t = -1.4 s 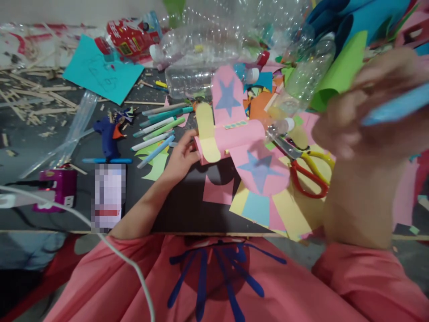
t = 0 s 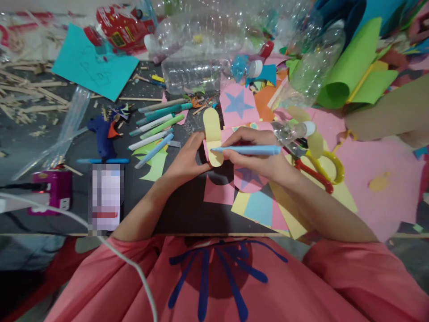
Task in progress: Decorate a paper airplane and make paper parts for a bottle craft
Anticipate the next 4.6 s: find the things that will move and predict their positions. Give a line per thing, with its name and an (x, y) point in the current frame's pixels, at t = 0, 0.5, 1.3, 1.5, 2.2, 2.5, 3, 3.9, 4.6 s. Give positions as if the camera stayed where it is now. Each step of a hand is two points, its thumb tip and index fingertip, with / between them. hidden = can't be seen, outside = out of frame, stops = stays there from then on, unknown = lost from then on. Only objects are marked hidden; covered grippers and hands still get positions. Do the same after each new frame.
pink paper-covered bottle airplane: (244, 143) (243, 142) (243, 141) (243, 141) (244, 140) (243, 138) (241, 132) stops
light blue marker: (248, 150) (245, 151) (246, 151) (250, 149) (264, 142) (269, 144) (253, 152) (247, 158) (243, 165)
right hand: (218, 153)/(226, 156) (218, 154)/(223, 158) (220, 153)/(227, 159) (224, 151)/(231, 156) (231, 142)/(237, 148) (236, 140)/(237, 144) (227, 147)/(230, 153) (225, 152)/(225, 160) (223, 156)/(223, 162)

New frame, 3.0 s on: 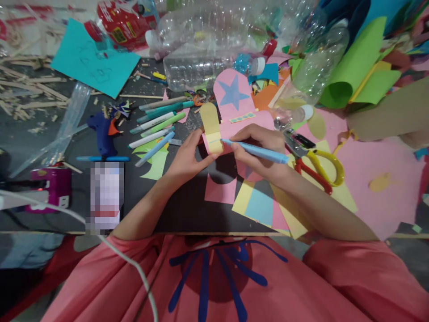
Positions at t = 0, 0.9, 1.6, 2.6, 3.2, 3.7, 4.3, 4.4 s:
light blue marker: (255, 150) (249, 157) (245, 164) (246, 149) (247, 153) (245, 158) (244, 162) (244, 162)
right hand: (229, 146)/(232, 152) (227, 150)/(226, 158) (225, 155)/(225, 161) (223, 146)/(221, 147) (223, 151)/(222, 156) (221, 156)/(221, 160) (222, 158)/(225, 164) (222, 158)/(225, 164)

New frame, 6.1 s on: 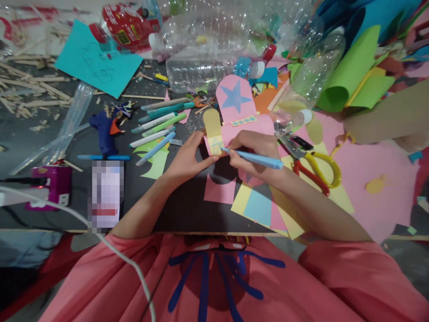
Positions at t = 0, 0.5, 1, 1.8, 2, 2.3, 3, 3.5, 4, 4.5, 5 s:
pink paper-covered bottle airplane: (244, 130) (244, 130) (243, 131) (243, 130) (244, 130) (243, 130) (242, 137) (245, 149) (244, 146) stops
light blue marker: (253, 157) (253, 162) (260, 152) (243, 157) (246, 158) (249, 160) (285, 132) (260, 141) (255, 148) (253, 150) (252, 151)
right hand: (230, 150)/(235, 161) (231, 154)/(237, 164) (230, 149)/(233, 158) (221, 156)/(220, 160) (223, 155)/(224, 162) (227, 155)/(232, 164) (248, 124)/(248, 144) (228, 140)/(227, 144) (227, 147)/(230, 152) (227, 150)/(229, 156) (226, 153)/(229, 159)

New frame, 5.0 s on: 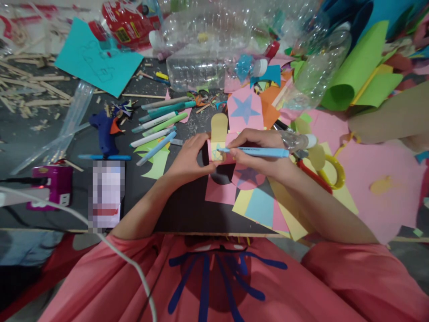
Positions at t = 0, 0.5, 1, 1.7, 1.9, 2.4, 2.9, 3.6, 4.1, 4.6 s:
light blue marker: (255, 151) (259, 148) (257, 150) (249, 155) (250, 155) (251, 154) (252, 155) (260, 149) (262, 148) (264, 148)
right hand: (228, 153)/(230, 159) (230, 148)/(234, 155) (228, 149)/(232, 157) (223, 157)/(225, 163) (225, 157)/(224, 163) (226, 155)/(226, 161) (227, 156)/(228, 162) (230, 145)/(244, 156) (233, 143)/(245, 154) (234, 141)/(243, 151)

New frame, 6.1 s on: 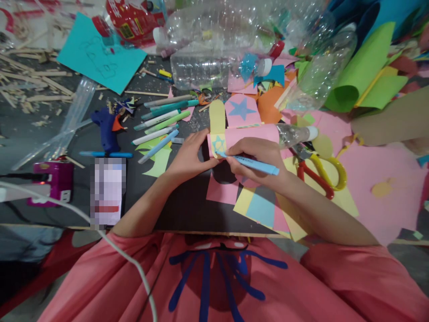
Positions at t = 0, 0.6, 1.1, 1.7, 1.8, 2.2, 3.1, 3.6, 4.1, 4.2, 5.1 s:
light blue marker: (249, 162) (257, 159) (254, 159) (255, 160) (256, 159) (255, 160) (257, 159) (257, 158) (259, 158) (259, 157) (252, 153)
right hand: (226, 158)/(228, 165) (233, 153)/(235, 162) (231, 153)/(232, 162) (230, 155)/(233, 164) (232, 153)/(233, 163) (231, 154)/(233, 163) (232, 153)/(236, 162) (231, 154)/(235, 163) (232, 153)/(236, 163) (232, 153)/(236, 162) (228, 151)/(229, 154)

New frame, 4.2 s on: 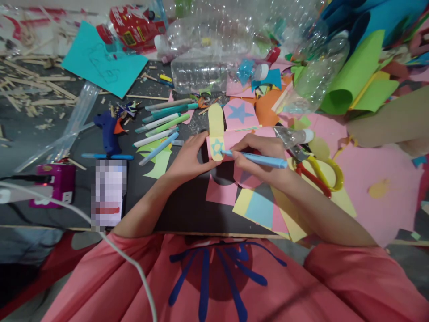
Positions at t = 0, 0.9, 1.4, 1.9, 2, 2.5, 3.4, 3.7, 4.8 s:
right hand: (230, 155)/(234, 164) (226, 153)/(228, 156) (226, 154)/(228, 159) (226, 157)/(227, 163) (224, 157)/(227, 164) (229, 153)/(229, 159) (229, 154)/(230, 161) (229, 154)/(230, 160) (227, 157)/(230, 164)

